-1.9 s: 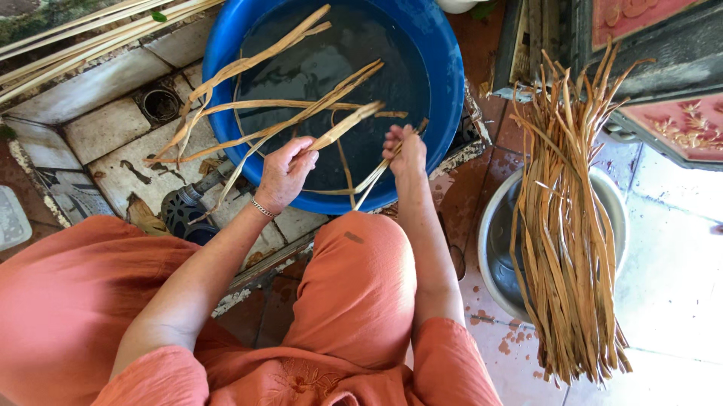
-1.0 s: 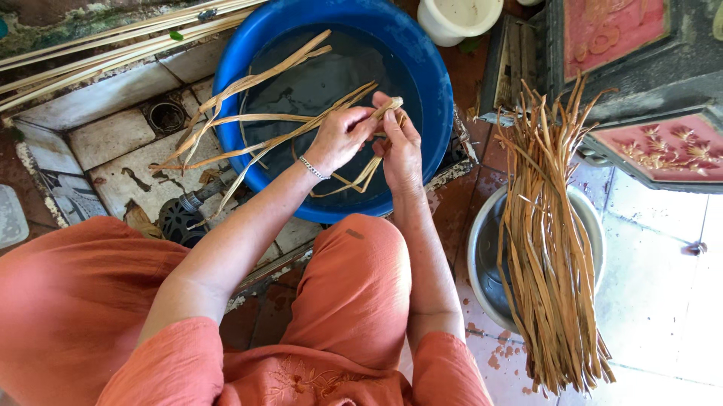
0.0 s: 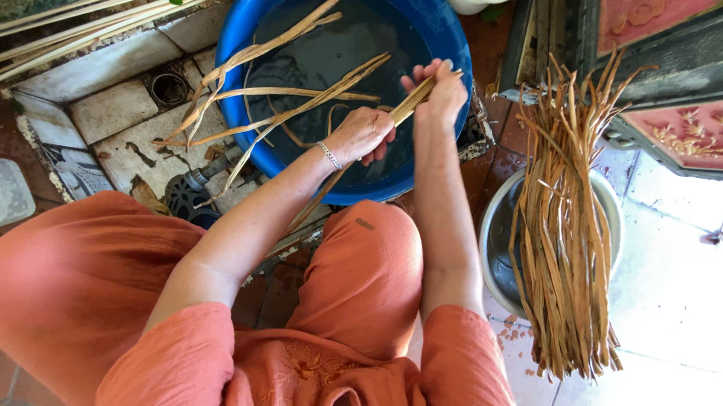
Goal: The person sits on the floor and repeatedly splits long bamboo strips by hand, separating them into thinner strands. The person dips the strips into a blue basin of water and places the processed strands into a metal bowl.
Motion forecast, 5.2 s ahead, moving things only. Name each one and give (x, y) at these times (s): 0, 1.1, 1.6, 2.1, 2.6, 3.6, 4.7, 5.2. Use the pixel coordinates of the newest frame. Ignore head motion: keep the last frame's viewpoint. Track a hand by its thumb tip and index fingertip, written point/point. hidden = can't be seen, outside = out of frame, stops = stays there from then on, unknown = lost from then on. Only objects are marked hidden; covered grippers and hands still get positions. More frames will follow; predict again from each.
bunch of tan bamboo strips: (404, 111) (438, 134) (459, 133) (477, 96) (391, 159) (377, 150) (380, 124) (393, 122)
tan bamboo strip: (356, 152) (390, 170) (424, 164) (458, 100) hidden hidden hidden hidden
tan bamboo strip: (282, 116) (282, 116) (282, 116) (282, 116) (290, 127) (302, 123) (312, 132) (360, 146)
tan bamboo strip: (299, 111) (299, 111) (299, 111) (299, 111) (323, 114) (317, 123) hidden (310, 129)
left hand: (388, 119)/(387, 141) (350, 185)/(349, 207) (323, 198)/(322, 217) (315, 151)/(314, 131) (319, 122)/(315, 122) (308, 130)/(314, 110) (389, 105)/(389, 128) (373, 140)/(370, 162)
right hand: (447, 63)/(434, 65) (544, 89)/(531, 78) (593, 91)/(585, 82) (601, 48)/(586, 43) (417, 104)/(414, 109) (393, 98)/(394, 93) (422, 74)/(407, 77) (468, 66)/(454, 63)

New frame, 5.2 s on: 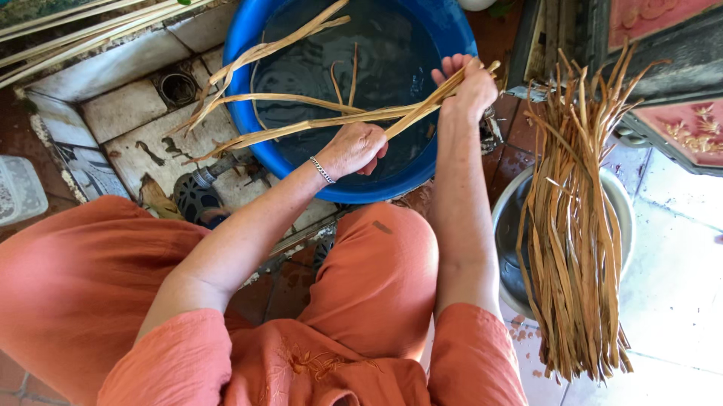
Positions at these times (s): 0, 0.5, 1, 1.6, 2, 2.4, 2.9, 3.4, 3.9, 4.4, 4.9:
bunch of tan bamboo strips: (401, 116) (434, 108) (462, 114) (427, 141) (398, 172) (368, 177) (376, 153) (374, 153) (366, 152) (402, 120) (428, 117)
tan bamboo strip: (367, 141) (397, 141) (418, 153) (378, 163) hidden hidden hidden hidden hidden hidden hidden
tan bamboo strip: (316, 123) (321, 116) (329, 97) (329, 97) (330, 106) (342, 138) (329, 138) (336, 122) (347, 139) (368, 141) (388, 149)
left hand: (380, 135)/(377, 157) (357, 161)/(354, 182) (332, 184)/(330, 205) (333, 103)/(333, 92) (346, 118)/(343, 117) (345, 153)/(347, 150) (325, 155)/(326, 145) (389, 88)/(388, 95) (393, 103)/(391, 125) (375, 141)/(368, 163) (350, 165)/(348, 184)
right hand: (479, 59)/(465, 55) (547, 56)/(532, 45) (592, 78)/(583, 70) (503, 76)/(489, 82) (439, 118)/(430, 121) (394, 118)/(383, 124) (419, 82)/(410, 79) (401, 77)/(389, 69) (419, 79)/(406, 80) (474, 77)/(459, 72) (528, 82)/(515, 72)

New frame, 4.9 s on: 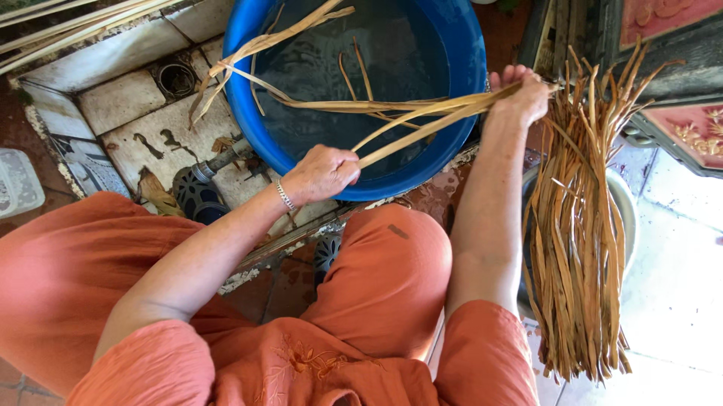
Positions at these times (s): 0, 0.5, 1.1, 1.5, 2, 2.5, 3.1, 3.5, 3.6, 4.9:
bunch of tan bamboo strips: (435, 113) (455, 121) (389, 163) (375, 176) (374, 159) (368, 152) (375, 143) (402, 123) (401, 125) (445, 119)
tan bamboo strip: (322, 106) (322, 106) (322, 106) (332, 83) (332, 6) (321, 61) (384, 128) (388, 140) (387, 139) (416, 102)
left hand: (355, 161)/(353, 181) (322, 191)/(320, 205) (334, 121)/(338, 100) (331, 146)/(334, 144) (352, 115)/(355, 104) (393, 87)/(392, 104) (398, 97)/(399, 121) (386, 117)/(384, 140) (382, 123)/(380, 145) (352, 154)/(357, 167)
right hand: (539, 76)/(526, 67) (562, 100)/(556, 91) (452, 102)/(451, 108) (409, 124)/(405, 126) (398, 87)/(392, 85) (403, 75)/(391, 79) (445, 49)/(437, 54) (464, 48)/(456, 53) (469, 50)/(462, 54) (565, 51)/(552, 54)

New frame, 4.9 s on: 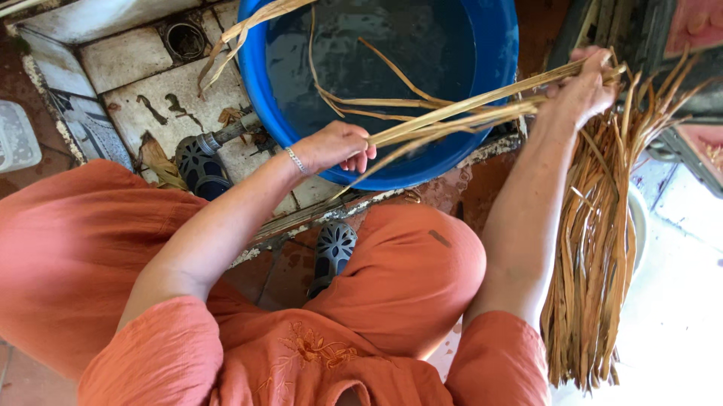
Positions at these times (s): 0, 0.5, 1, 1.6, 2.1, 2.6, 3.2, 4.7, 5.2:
bunch of tan bamboo strips: (469, 115) (385, 161) (378, 136) (363, 119) (357, 118) (351, 114) (339, 114) (411, 75) (436, 65)
tan bamboo strip: (463, 106) (369, 118) (348, 82) (324, 39) (326, 46) (339, 44) (338, 56) (384, 58) (409, 58)
left hand: (367, 144)/(369, 158) (366, 123)/(368, 127) (319, 72)/(314, 69) (306, 39)/(302, 47) (307, 45)/(300, 47) (330, 60)/(336, 38) (335, 43)/(323, 34) (269, 105)/(278, 90) (314, 101)/(313, 99)
right hand: (607, 54)/(592, 56) (381, 120)/(373, 95) (374, 95)/(369, 90) (338, 51)/(339, 51) (345, 49)/(341, 50) (348, 38)/(348, 34) (343, 45)/(342, 40) outside outside

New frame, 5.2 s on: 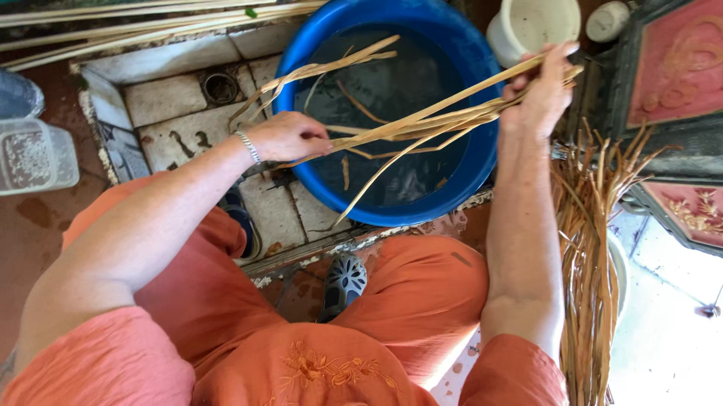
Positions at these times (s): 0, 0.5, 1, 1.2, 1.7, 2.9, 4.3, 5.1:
bunch of tan bamboo strips: (435, 124) (464, 124) (490, 145) (502, 139) (415, 148) (414, 151) (403, 167) (467, 148)
tan bamboo strip: (412, 117) (459, 114) (481, 148) (482, 127) hidden hidden hidden hidden
tan bamboo strip: (311, 70) (311, 70) (311, 70) (311, 70) (322, 82) (381, 140) (405, 150) (449, 162)
thin tan bamboo strip: hidden hidden hidden hidden (316, 91) (343, 154) (344, 140) (344, 140)
left hand: (331, 147)/(328, 146) (373, 142)/(370, 160) (339, 171)/(338, 181) (330, 161)/(330, 144) (317, 105)/(315, 100) (361, 145)/(363, 135) (426, 132)/(425, 150) (373, 195)/(371, 211)
right hand: (563, 44)/(546, 53) (587, 64)/(570, 66) (652, 121)/(640, 125) (654, 100)/(634, 103) (454, 96)/(449, 100) (445, 94)/(442, 94) (453, 98)/(439, 106) (562, 120)/(549, 120)

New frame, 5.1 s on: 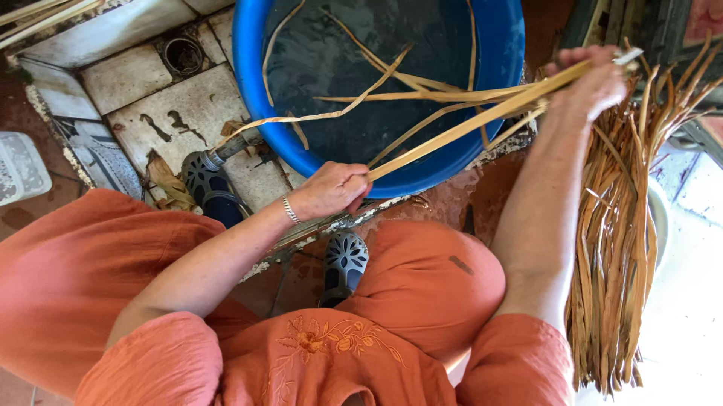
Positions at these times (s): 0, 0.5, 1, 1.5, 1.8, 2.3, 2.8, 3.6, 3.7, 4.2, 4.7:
bunch of tan bamboo strips: (480, 104) (516, 99) (439, 81) (418, 113) (422, 121) (426, 108) (416, 113) (465, 116) (472, 115) (491, 101) (406, 50)
tan bamboo strip: (452, 134) (472, 123) hidden hidden hidden hidden hidden hidden hidden hidden hidden
thin tan bamboo strip: (322, 115) (322, 115) (322, 115) (345, 112) (363, 147) (373, 140) (368, 140) (431, 129) (431, 133) (440, 128) hidden
left hand: (363, 178)/(363, 196) (316, 177)/(316, 186) (359, 121)/(357, 107) (378, 104)/(379, 109) (379, 146)/(383, 146) (385, 119)/(383, 100) (404, 84)/(405, 109) (392, 152)/(389, 171) (383, 161)/(380, 180) (332, 173)/(335, 182) (274, 95)/(273, 88)
right hand: (613, 47)/(594, 49) (689, 55)/(660, 51) (502, 33)/(490, 37) (415, 84)/(414, 93) (425, 72)/(419, 74) (423, 60)/(425, 58) (413, 66)/(412, 73) (536, 65)/(533, 65) (545, 70)/(547, 65) (640, 65)/(621, 66) (437, 33)/(442, 37)

